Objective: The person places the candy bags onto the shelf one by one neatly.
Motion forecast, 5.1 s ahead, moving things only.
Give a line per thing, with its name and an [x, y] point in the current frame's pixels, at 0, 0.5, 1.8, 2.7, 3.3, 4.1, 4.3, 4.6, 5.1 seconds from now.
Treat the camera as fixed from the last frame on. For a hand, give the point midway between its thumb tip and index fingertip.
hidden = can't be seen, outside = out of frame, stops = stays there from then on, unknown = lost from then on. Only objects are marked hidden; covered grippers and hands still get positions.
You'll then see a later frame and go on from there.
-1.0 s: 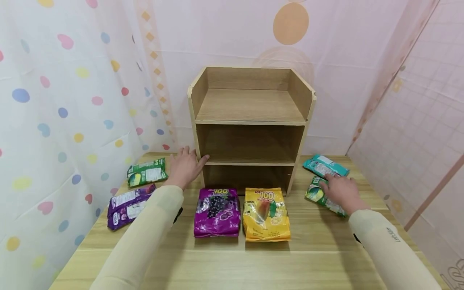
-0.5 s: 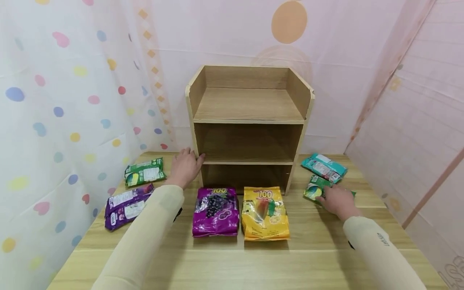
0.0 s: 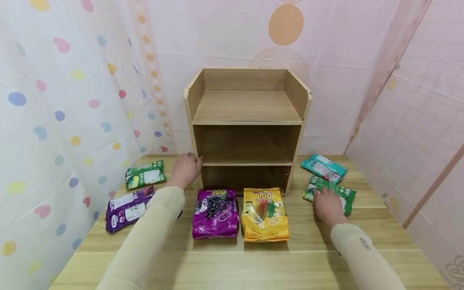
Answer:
green Fox's candy bag: [329, 195] [326, 194] [328, 200] [327, 200] [327, 200] [319, 194] [317, 190] [316, 182] [321, 170]
right hand: [303, 195] [304, 202] [331, 206] [331, 206] [331, 204] [319, 191] [317, 188] [317, 183] [321, 176]

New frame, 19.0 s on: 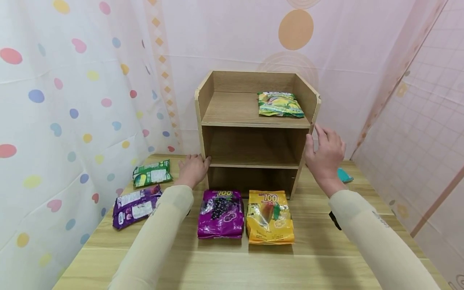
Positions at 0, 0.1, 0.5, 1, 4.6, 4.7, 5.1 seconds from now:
purple Fox's berries candy bag: [136, 207] [136, 207] [136, 207] [136, 207] [162, 214] [163, 214] [164, 208]

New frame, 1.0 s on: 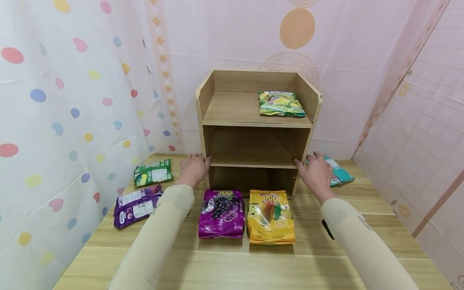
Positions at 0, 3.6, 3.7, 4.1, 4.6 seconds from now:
purple Fox's berries candy bag: [137, 206] [163, 214] [164, 213] [165, 208] [163, 185]
left hand: [197, 156] [144, 204] [146, 202] [149, 192] [147, 180]

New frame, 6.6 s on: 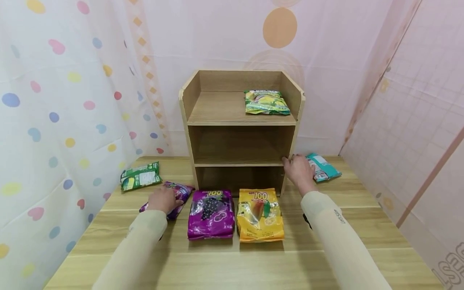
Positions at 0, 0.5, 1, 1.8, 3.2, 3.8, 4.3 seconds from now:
left hand: [166, 200] [160, 200] [171, 196] [166, 200] [142, 202] [140, 202] [143, 199]

